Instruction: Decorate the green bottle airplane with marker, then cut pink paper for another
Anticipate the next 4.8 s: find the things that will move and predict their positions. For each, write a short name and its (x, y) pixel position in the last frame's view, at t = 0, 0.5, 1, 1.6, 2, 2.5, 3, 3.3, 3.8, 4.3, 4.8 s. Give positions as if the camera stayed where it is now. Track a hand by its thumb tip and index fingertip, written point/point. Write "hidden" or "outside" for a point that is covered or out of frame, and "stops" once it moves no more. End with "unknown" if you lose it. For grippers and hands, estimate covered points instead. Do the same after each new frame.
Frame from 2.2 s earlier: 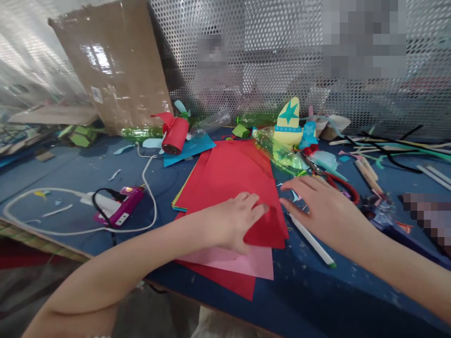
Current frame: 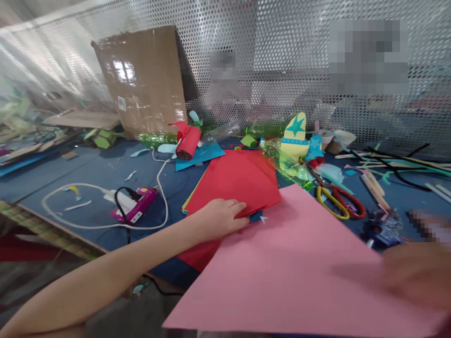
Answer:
stack of colored paper with red top sheet: (236, 181) (227, 190) (215, 188) stops
left hand: (244, 221)/(247, 214) (249, 177)/(269, 169) (260, 169)/(259, 166) (280, 276)/(279, 236) (268, 236)/(273, 229) (272, 256)/(274, 239) (275, 265)/(280, 244) (256, 242)/(258, 246) (244, 229)/(246, 217) (244, 225)/(247, 219) (243, 226)/(247, 226)

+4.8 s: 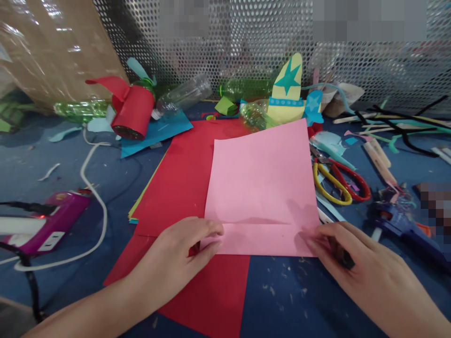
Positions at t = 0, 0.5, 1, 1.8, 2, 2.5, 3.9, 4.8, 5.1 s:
left hand: (216, 237)/(222, 235) (216, 237)/(221, 236) (216, 236)/(220, 241) (223, 268)/(242, 260) (233, 275)/(250, 259) (254, 280)/(258, 252) (254, 285)/(265, 254) stops
right hand: (317, 240)/(314, 239) (321, 239)/(315, 238) (358, 257)/(314, 240) (347, 255)/(315, 244) (349, 257)/(314, 246) (295, 290)/(270, 262) (307, 281)/(289, 262) (326, 264)/(312, 263) (328, 262)/(316, 268)

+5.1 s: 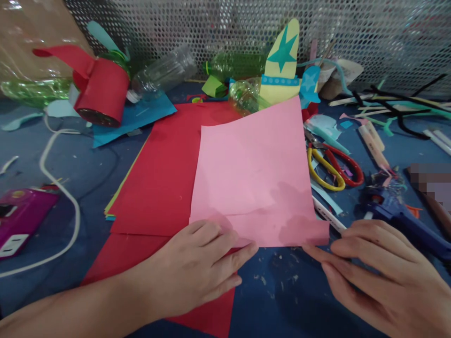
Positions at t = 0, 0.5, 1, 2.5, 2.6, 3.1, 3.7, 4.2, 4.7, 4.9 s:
left hand: (245, 277)/(255, 247) (244, 274)/(255, 245) (242, 275)/(255, 245) (253, 300)/(255, 260) (249, 299)/(248, 266) (246, 300)/(252, 263) (236, 286)/(237, 274) (230, 280)/(220, 288) unknown
right hand: (319, 252)/(307, 257) (323, 244)/(328, 266) (326, 241)/(342, 268) (284, 275)/(265, 258) (284, 275)/(265, 259) (283, 284)/(258, 260) (281, 287)/(256, 261) (283, 287)/(256, 263) (293, 265)/(273, 248) (297, 256)/(280, 246)

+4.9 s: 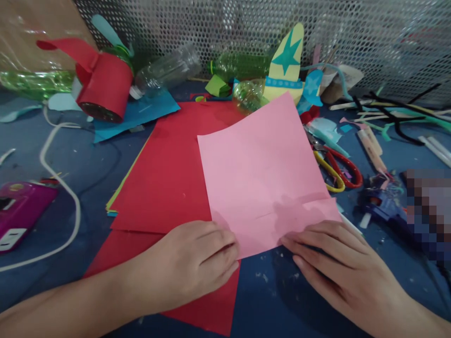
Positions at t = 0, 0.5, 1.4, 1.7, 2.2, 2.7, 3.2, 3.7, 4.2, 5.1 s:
pink paper sheet: (264, 180) (264, 182) (267, 195) (284, 180) (309, 179) (315, 185) (316, 184) (308, 178) (281, 177) (259, 157)
left hand: (239, 257)/(238, 254) (243, 259)/(239, 237) (253, 275)/(256, 278) (260, 247)/(267, 242) (270, 249)/(270, 221) (277, 253)/(282, 256) (273, 246)/(276, 255) (267, 236)/(269, 240) (253, 228)/(261, 226) (243, 213)/(251, 205)
right hand: (299, 254)/(282, 244) (316, 235)/(298, 232) (304, 266)/(284, 262) (305, 253)/(291, 254) (296, 240)/(285, 242) (289, 252)/(284, 260) (289, 249)/(284, 256) (306, 245)/(297, 243) (308, 240)/(295, 236) (317, 213)/(316, 220)

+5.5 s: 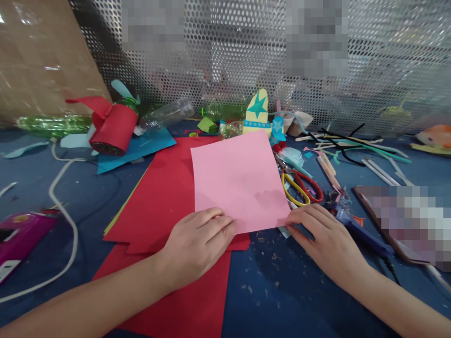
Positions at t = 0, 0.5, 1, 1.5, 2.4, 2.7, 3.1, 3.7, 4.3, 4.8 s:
pink paper sheet: (238, 185) (237, 180) (242, 177) (260, 188) (265, 190) (270, 194) (270, 198) (268, 200) (263, 193) (280, 208)
left hand: (227, 230)/(236, 226) (229, 225)/(235, 221) (230, 222)/(232, 218) (244, 250)/(248, 248) (244, 250)/(249, 246) (248, 251)/(254, 250) (250, 250)/(255, 240) (257, 261)/(259, 262) (246, 249)/(255, 251) (237, 239)/(248, 244)
right hand: (288, 220)/(286, 226) (295, 215)/(293, 222) (302, 210)/(300, 214) (282, 241)/(273, 240) (282, 244)/(271, 244) (274, 255)/(264, 252) (275, 255)/(266, 259) (270, 266)/(263, 269) (276, 258)/(266, 258) (270, 271)/(259, 259)

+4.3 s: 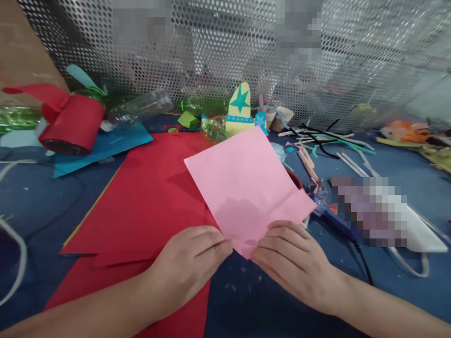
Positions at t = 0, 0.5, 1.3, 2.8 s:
pink paper sheet: (245, 191) (261, 205) (251, 205) (237, 195)
left hand: (228, 250)/(238, 250) (219, 240)/(231, 244) (202, 232)/(220, 217) (222, 288)/(246, 301)
right hand: (258, 256)/(249, 256) (252, 270)/(242, 259) (263, 250)/(250, 248) (278, 220)/(271, 199)

